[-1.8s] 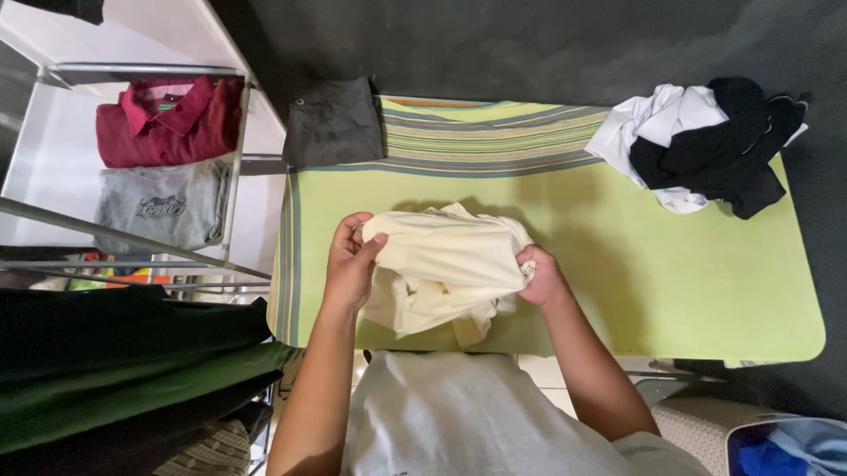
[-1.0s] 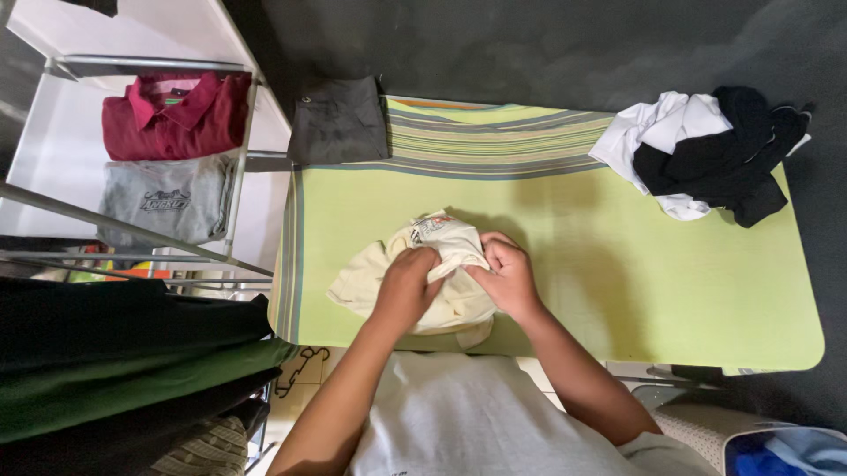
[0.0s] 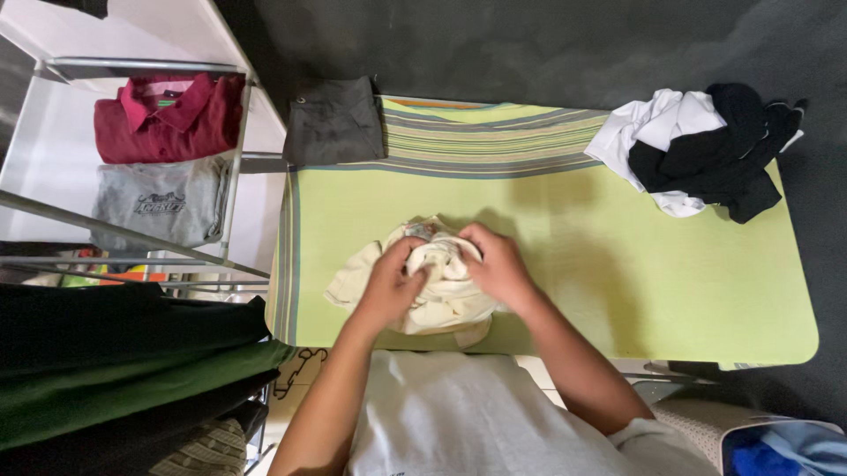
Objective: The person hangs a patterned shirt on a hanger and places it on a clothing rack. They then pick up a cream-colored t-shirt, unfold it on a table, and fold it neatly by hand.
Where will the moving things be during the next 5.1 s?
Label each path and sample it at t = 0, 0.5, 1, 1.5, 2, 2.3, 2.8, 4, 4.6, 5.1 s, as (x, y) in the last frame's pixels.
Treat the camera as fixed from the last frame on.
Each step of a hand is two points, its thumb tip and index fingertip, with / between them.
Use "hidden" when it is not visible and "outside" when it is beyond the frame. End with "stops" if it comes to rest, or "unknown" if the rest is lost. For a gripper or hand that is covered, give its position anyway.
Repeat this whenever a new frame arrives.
cream t-shirt with orange 68 print: (434, 280) (437, 275) (429, 273) (457, 259) (462, 251) (451, 247) (452, 256) (450, 256) (453, 268) (473, 268)
left hand: (429, 269)/(427, 247) (402, 246)/(400, 244) (370, 215)/(363, 211) (429, 295)/(420, 277) (368, 232)/(370, 238) (465, 284)/(454, 248) (385, 227)/(389, 230) (442, 285)/(448, 272) (426, 329)/(442, 315) (433, 310)/(432, 305)
right hand: (462, 254)/(461, 238) (484, 236)/(468, 240) (474, 244)/(485, 235) (539, 244)/(545, 245) (548, 240)/(536, 244) (492, 248)/(490, 265) (524, 244)/(532, 243) (480, 274)/(471, 262) (464, 249)/(482, 222) (561, 268)/(568, 261)

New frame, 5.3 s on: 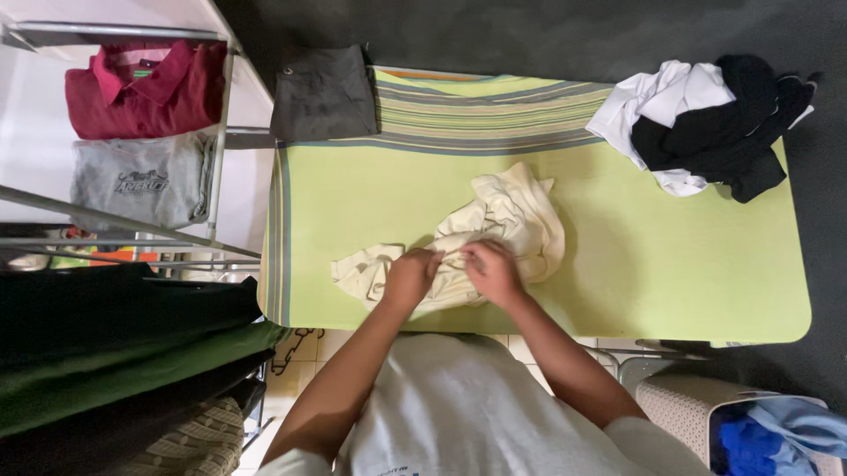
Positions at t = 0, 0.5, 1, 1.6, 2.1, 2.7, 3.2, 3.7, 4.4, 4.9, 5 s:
cream t-shirt with orange 68 print: (470, 238) (461, 239) (430, 233) (436, 237) (443, 243) (439, 241) (428, 251) (455, 231) (456, 226) (516, 242) (516, 240)
left hand: (439, 257)/(433, 260) (439, 258)/(429, 239) (323, 201)/(330, 202) (461, 265)/(467, 239) (307, 228)/(313, 231) (437, 279)/(439, 262) (419, 336)/(421, 320) (401, 324)/(399, 313) (455, 304)/(457, 303) (411, 266)/(401, 265) (420, 251)/(411, 250)
right hand: (470, 259)/(468, 252) (457, 257)/(471, 245) (552, 249)/(553, 254) (480, 257)/(479, 235) (575, 245)/(579, 237) (459, 247)/(463, 243) (476, 221)/(484, 220) (573, 140)/(570, 136) (472, 246)/(466, 240) (633, 252)/(668, 242) (604, 267)/(633, 265)

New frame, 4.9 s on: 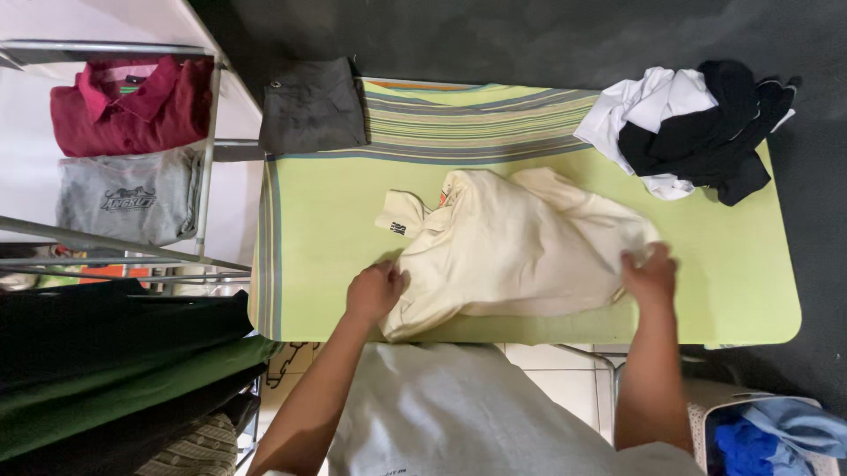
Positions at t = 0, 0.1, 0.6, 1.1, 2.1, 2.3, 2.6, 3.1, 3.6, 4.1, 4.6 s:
cream t-shirt with orange 68 print: (506, 247) (506, 245) (510, 248) (523, 181) (494, 230) (499, 233) stops
left hand: (402, 276)/(392, 275) (411, 260)/(401, 259) (421, 231)/(413, 224) (347, 196)/(318, 191) (439, 327)/(445, 320) (389, 270)/(385, 266) (421, 289)/(419, 270) (424, 296)/(419, 290) (366, 263)/(362, 265) (411, 296)/(406, 290) (429, 285)/(425, 262)
right hand: (622, 253)/(655, 242) (594, 269)/(622, 265) (600, 266)/(589, 271) (700, 218)/(702, 202) (452, 284)/(453, 301) (427, 307)/(434, 303) (431, 270)/(431, 245) (477, 238)/(471, 244) (491, 233)/(483, 233) (470, 221)/(467, 217) (435, 225)/(442, 204)

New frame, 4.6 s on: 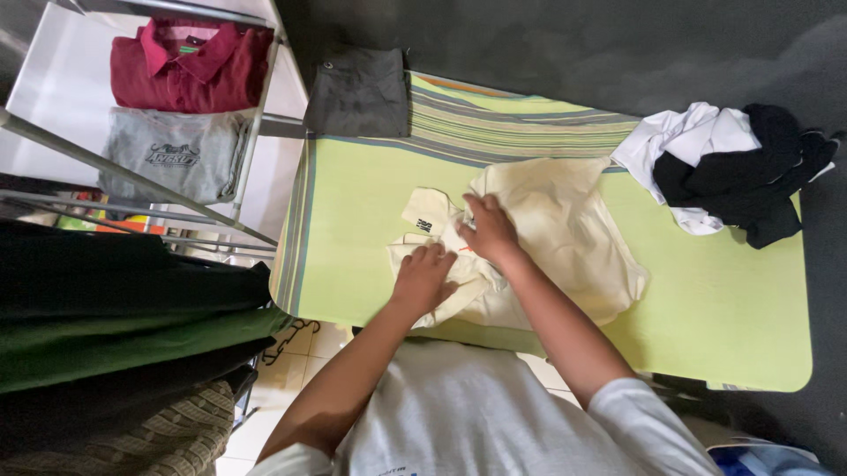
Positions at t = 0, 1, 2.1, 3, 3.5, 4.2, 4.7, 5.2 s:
cream t-shirt with orange 68 print: (529, 242) (508, 240) (513, 230) (502, 237) (497, 255) (502, 258) (501, 253) (506, 259)
left hand: (448, 284)/(447, 262) (407, 253)/(407, 235) (352, 233)/(356, 243) (341, 301)/(342, 310) (364, 364)/(362, 354) (374, 321)/(360, 325) (370, 324)/(360, 327) (370, 314)/(359, 326)
right hand: (460, 226)/(470, 206) (502, 204)/(510, 200) (670, 266)/(664, 263) (663, 270)/(662, 255) (685, 314)/(684, 308) (626, 335)/(631, 344) (622, 337)/(628, 346) (633, 322)/(635, 327)

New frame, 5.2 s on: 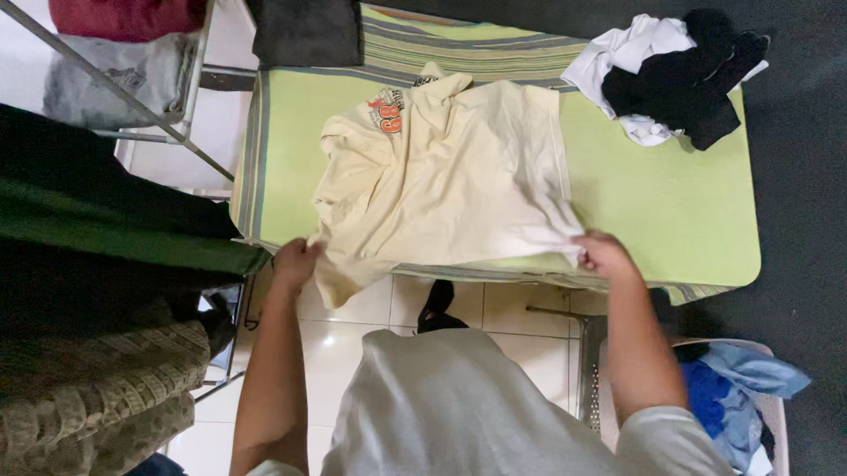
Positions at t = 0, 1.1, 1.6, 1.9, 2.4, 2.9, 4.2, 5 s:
cream t-shirt with orange 68 print: (447, 178) (458, 183) (438, 190) (441, 190) (437, 183) (428, 182) (431, 178) (428, 162)
left hand: (319, 241)/(309, 255) (304, 251)/(305, 245) (292, 221)/(283, 226) (337, 152)/(335, 165) (302, 146)/(307, 144) (319, 154)/(326, 138) (280, 147)/(278, 153) (379, 127)/(375, 127)
right hand: (573, 233)/(575, 238) (624, 246)/(614, 240) (579, 212)/(584, 218) (541, 154)/(557, 151) (545, 151)/(544, 157) (520, 115)/(531, 124) (569, 115)/(574, 117) (409, 91)/(415, 97)

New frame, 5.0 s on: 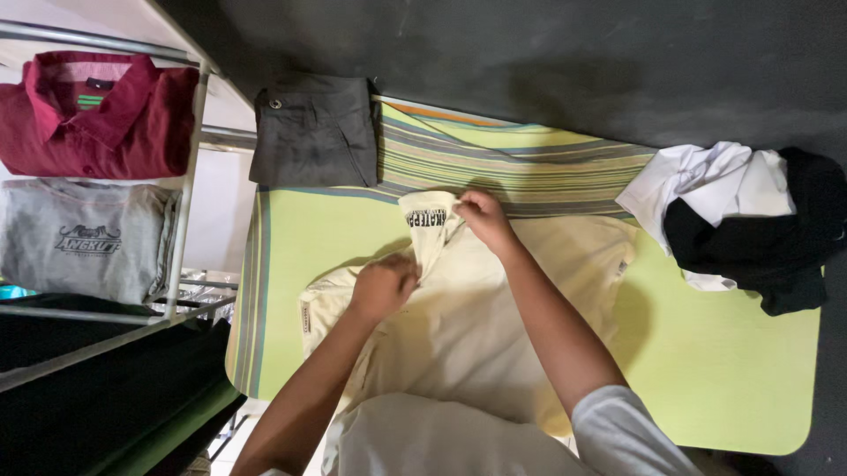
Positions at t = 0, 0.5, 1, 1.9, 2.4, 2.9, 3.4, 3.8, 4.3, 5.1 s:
cream t-shirt with orange 68 print: (470, 311) (464, 292) (470, 295) (475, 317) (477, 331) (470, 328) (476, 322) (481, 307) (474, 308) (474, 312)
left hand: (416, 272)/(410, 267) (374, 147)/(376, 139) (396, 283)/(386, 254) (416, 375)/(421, 343) (355, 403)/(343, 370) (296, 380)/(280, 358) (297, 363)/(293, 360) (332, 344)/(328, 349) (299, 326)/(289, 318) (296, 353)/(295, 351)
right hand: (454, 206)/(459, 212) (447, 176)/(448, 170) (418, 295)/(416, 270) (433, 386)/(425, 364) (583, 395)/(600, 370) (609, 415)/(619, 411) (555, 438)/(566, 443) (530, 414)/(522, 427) (523, 403)/(519, 409) (532, 413)/(528, 418)

